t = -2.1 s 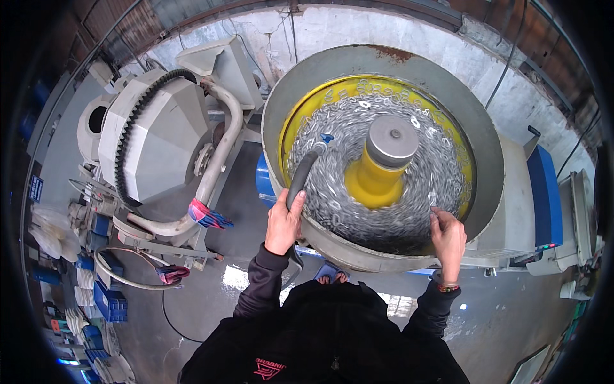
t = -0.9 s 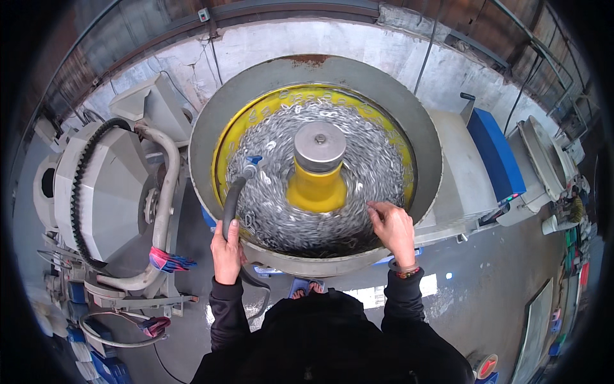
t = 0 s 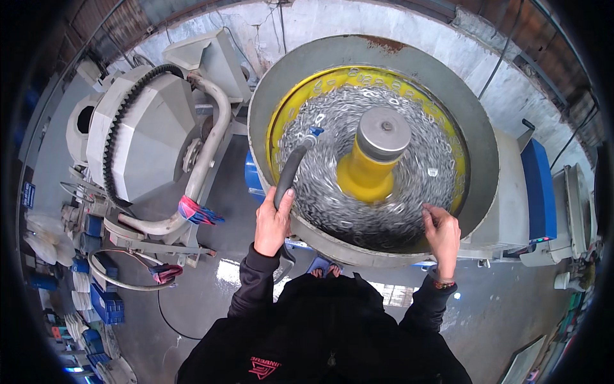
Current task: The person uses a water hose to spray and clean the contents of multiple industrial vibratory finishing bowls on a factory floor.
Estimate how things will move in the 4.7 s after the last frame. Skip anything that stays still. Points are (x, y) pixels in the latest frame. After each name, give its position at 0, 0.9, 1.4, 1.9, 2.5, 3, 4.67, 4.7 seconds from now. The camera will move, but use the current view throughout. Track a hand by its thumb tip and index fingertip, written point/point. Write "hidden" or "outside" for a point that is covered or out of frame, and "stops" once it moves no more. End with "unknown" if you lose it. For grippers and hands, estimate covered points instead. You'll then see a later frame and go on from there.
black water hose with blue valve: (284, 184) (283, 182) (284, 188) (291, 154) hidden hidden (273, 114) (272, 109)
left hand: (290, 192)/(287, 200) (290, 190)/(288, 197) (292, 192)/(286, 194) (290, 180)/(285, 158) (424, 183)/(420, 167) (423, 180)/(420, 164) (255, 125)/(245, 117) (259, 125)/(251, 119)
right hand: (427, 214)/(427, 209) (427, 215)/(427, 210) (427, 213)/(428, 206) (407, 213)/(409, 214) (386, 180)/(387, 182) (390, 183)/(394, 185) (391, 208)/(392, 212) (396, 208)/(396, 210)

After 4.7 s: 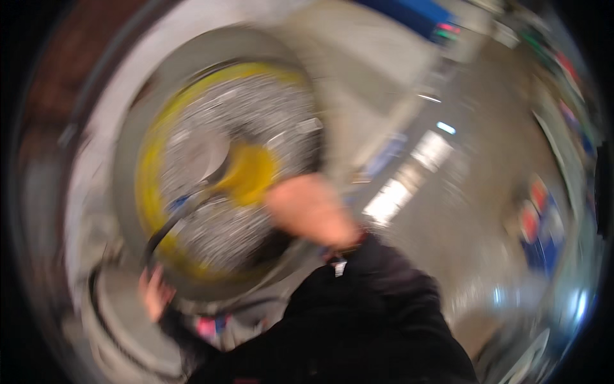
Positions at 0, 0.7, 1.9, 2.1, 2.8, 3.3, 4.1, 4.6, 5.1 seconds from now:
black water hose with blue valve: (152, 246) (173, 269) stops
left hand: (158, 268)/(154, 265) (183, 265)/(181, 265) (182, 266)/(182, 266) (182, 264)/(181, 264) (182, 264)/(182, 265) stops
right hand: (280, 206)/(283, 206) (307, 186)/(304, 176) (308, 183)/(307, 175) (309, 184)/(308, 175) (308, 184)/(307, 174) (308, 183)/(305, 173) (309, 182)/(308, 172) (309, 184)/(307, 174) (356, 149)/(362, 115)

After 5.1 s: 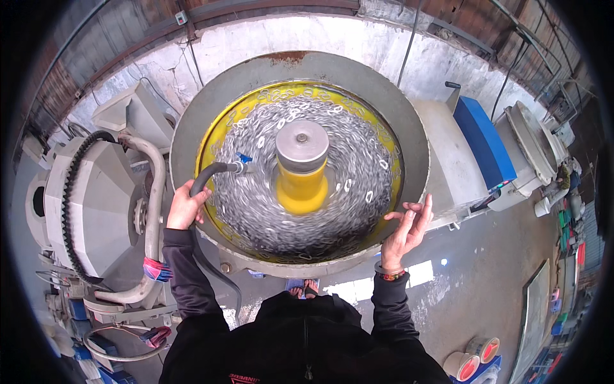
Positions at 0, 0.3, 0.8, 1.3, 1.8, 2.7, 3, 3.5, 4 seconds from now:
right hand: (412, 211)/(429, 194) (406, 209)/(424, 191) (396, 206)/(407, 182) (366, 210)/(368, 197) (367, 208)/(369, 199) (367, 208)/(368, 201) (367, 208)/(368, 202) (371, 205)/(375, 182) (368, 205)/(369, 199)

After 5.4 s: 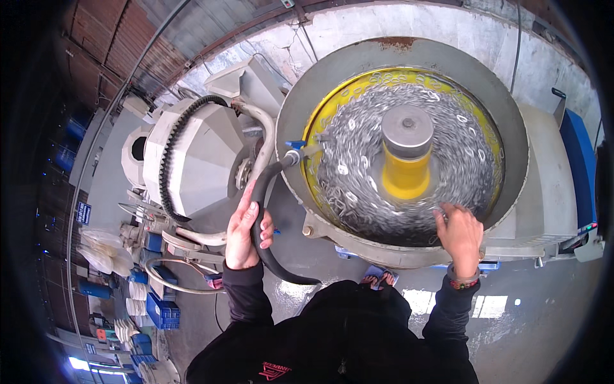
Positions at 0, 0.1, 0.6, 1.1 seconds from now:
black water hose with blue valve: (258, 200) (263, 198) (271, 199) (276, 191)
left hand: (255, 202)/(256, 182) (260, 203)/(259, 184) (287, 213)/(271, 190) (290, 212)/(274, 185)

